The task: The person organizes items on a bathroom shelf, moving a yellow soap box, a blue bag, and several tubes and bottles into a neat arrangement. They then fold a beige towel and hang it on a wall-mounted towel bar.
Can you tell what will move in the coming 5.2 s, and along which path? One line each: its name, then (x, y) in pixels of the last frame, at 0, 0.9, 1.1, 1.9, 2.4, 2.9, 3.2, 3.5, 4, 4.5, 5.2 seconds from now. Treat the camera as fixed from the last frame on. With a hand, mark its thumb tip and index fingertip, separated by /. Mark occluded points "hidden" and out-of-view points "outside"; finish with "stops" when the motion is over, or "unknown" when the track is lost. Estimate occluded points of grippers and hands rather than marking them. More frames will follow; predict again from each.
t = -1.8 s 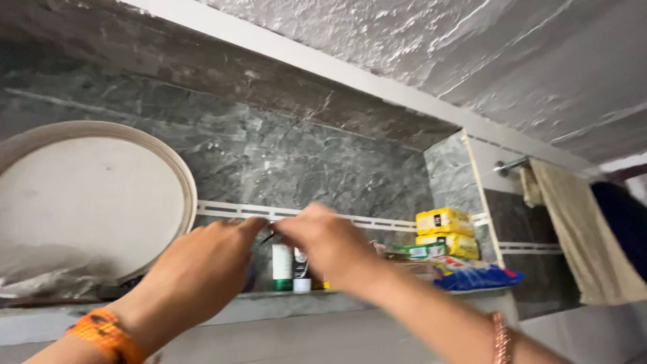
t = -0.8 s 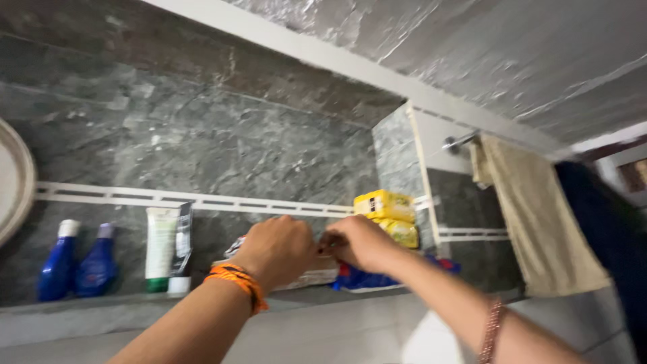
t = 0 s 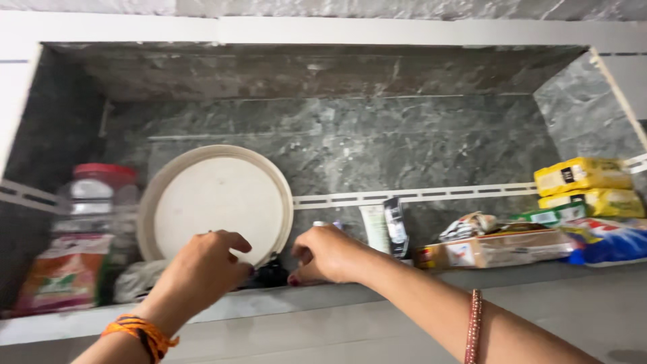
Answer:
black Pond's tube: (396, 229) (396, 229) (386, 237) (401, 229) (387, 220) stops
white tube with green cap: (375, 229) (375, 229) (375, 229) (375, 229) (375, 229) (368, 237) (360, 232) (362, 234) (362, 216) stops
blue bottle with white cap: (318, 224) (307, 225) (305, 225) (309, 233) (309, 229) stops
blue bottle with purple cap: (338, 225) (338, 225) (336, 227) (329, 234) (329, 250) (329, 250) (329, 250) (329, 250) (329, 250) (326, 254) (333, 245)
left hand: (248, 266)/(246, 248) (309, 240)/(315, 215) (332, 250)/(340, 226) (340, 267)/(340, 235) (328, 255)/(325, 222) (312, 247)/(308, 227) (315, 245)/(308, 232) (315, 249)/(308, 237) (313, 249)/(306, 237) (317, 247)/(310, 239) (327, 255)/(324, 251)
right hand: (294, 280)/(297, 253) (356, 220)/(364, 201) (389, 213)/(390, 196) (414, 230)/(416, 203) (388, 191)/(410, 129) (370, 238)/(392, 196) (367, 244)/(394, 196) (361, 245)/(394, 199) (330, 224)/(330, 204) (326, 241)/(331, 245) (339, 248)/(338, 249)

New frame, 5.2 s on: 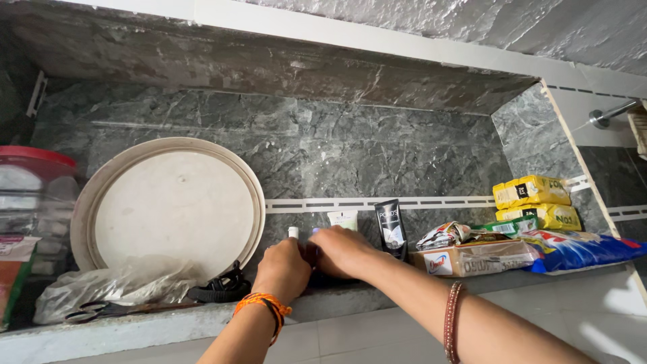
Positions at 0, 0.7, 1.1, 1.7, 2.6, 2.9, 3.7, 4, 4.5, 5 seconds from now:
black Pond's tube: (391, 229) (391, 229) (391, 229) (391, 229) (387, 238) (398, 235) (417, 240) (417, 240) (408, 241) (423, 237)
white tube with green cap: (344, 222) (346, 254) (346, 229) (346, 229) (346, 229) (347, 226) (366, 229) (372, 229) (390, 234) (420, 227)
blue bottle with white cap: (293, 236) (293, 238) (303, 246) (301, 247) (307, 251) stops
left hand: (307, 263)/(303, 259) (301, 265)/(304, 258) (309, 260)/(286, 252) (301, 260)/(284, 254) (328, 257)/(323, 238) (347, 261)/(340, 250) (355, 261)/(357, 256) (358, 265)/(363, 266) (353, 259)/(352, 253) (334, 240)/(333, 236)
right hand: (319, 256)/(317, 257) (336, 248)/(336, 243) (322, 268)/(317, 262) (315, 271)/(309, 266) (388, 212)/(399, 187) (385, 225)/(400, 215) (392, 239)/(394, 212) (393, 241)/(396, 211) (390, 239)/(394, 197) (371, 214)/(384, 164)

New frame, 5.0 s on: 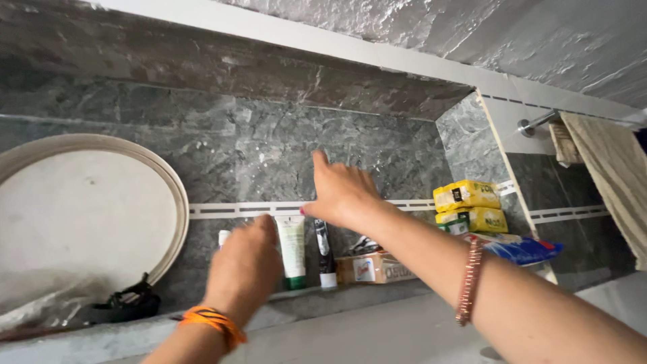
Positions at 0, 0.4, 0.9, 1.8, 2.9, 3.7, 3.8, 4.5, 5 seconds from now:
blue bottle with white cap: (223, 239) (223, 239) (226, 251) (220, 253) stops
blue bottle with purple cap: (252, 261) (255, 266) (248, 262) hidden (258, 241) stops
left hand: (263, 242)/(263, 238) (215, 250)/(203, 232) (229, 257)/(207, 247) (258, 253)/(256, 206) (258, 265)/(247, 248) (256, 273)/(248, 259) stops
right hand: (305, 214)/(320, 162) (261, 265)/(255, 235) (240, 262)/(243, 243) (262, 230)/(268, 229) (268, 238)/(273, 249) (273, 234)/(276, 238) (273, 240)/(280, 235) (274, 230)/(276, 241) (271, 246)/(278, 232)

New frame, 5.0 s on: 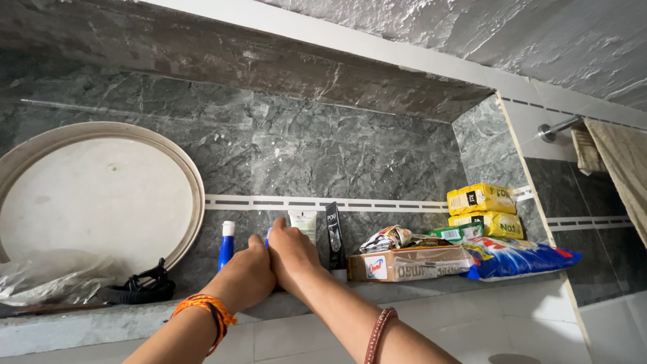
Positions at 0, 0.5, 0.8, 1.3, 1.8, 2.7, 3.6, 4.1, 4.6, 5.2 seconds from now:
blue bottle with purple cap: (268, 240) (267, 245) (267, 244) (268, 257) (257, 268) stops
crumpled clear plastic bag: (56, 279) (56, 279) (56, 279) (56, 279) (56, 279) (17, 296) outside outside (46, 294) (46, 294)
left hand: (265, 269)/(252, 252) (263, 271)/(251, 255) (262, 270)/(249, 248) (254, 268)/(241, 237) (223, 247)/(225, 215) outside/(20, 271) outside outside outside outside
right hand: (278, 243)/(284, 230) (276, 245)/(284, 231) (278, 248)/(284, 233) (284, 269)/(282, 252) (259, 262)/(264, 244) (118, 299)/(112, 291) (2, 326)/outside (30, 313)/(14, 307) outside outside

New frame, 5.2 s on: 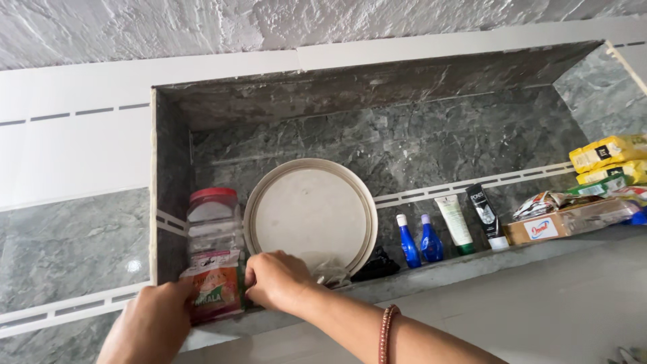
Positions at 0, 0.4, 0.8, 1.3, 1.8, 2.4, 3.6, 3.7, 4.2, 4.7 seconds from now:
crumpled clear plastic bag: (328, 273) (328, 273) (328, 273) (310, 272) (311, 275) (276, 286) stops
black bundled strap: (376, 267) (376, 267) (376, 267) (376, 267) (376, 267) (376, 267) (365, 264) (367, 266) (367, 262) (357, 267)
left hand: (182, 304)/(195, 293) (193, 307)/(205, 298) (193, 308)/(211, 292) (300, 274)/(293, 267) (291, 268)/(295, 264) (299, 267)/(305, 246) (351, 274)/(356, 270) (352, 274)/(358, 270) (357, 269)/(357, 265) (396, 280)/(371, 270)
right hand: (251, 295)/(254, 286) (247, 300)/(238, 296) (266, 261)/(268, 253) (311, 274)/(316, 258) (310, 269)/(309, 262) (344, 233)/(339, 223) (392, 265)/(386, 259) (391, 255)/(384, 246) (358, 263)/(355, 255) (354, 259)/(355, 242)

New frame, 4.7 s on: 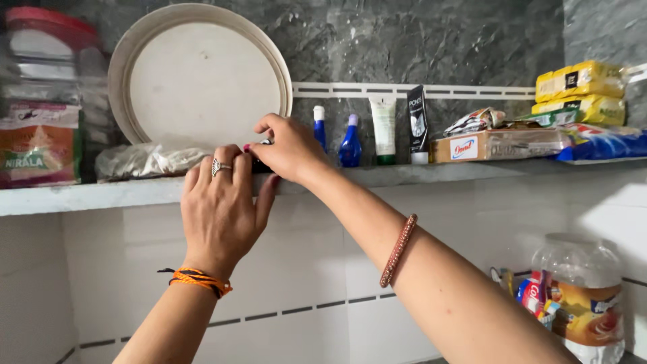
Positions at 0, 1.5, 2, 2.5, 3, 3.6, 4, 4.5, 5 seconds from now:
left hand: (275, 176)/(248, 160) (277, 193)/(237, 163) (277, 193)/(236, 163) (278, 195)/(237, 164) (271, 192)/(230, 148) (254, 218)/(242, 164) (243, 234)/(234, 177) (304, 166)/(314, 116) (499, 136)/(459, 126)
right hand: (252, 147)/(261, 130) (252, 154)/(260, 145) (251, 154)/(258, 146) (256, 151)/(255, 148) (271, 139)/(273, 132) (263, 145)/(269, 143) (273, 147)/(271, 138) (337, 125)/(335, 104) (472, 123)/(465, 112)

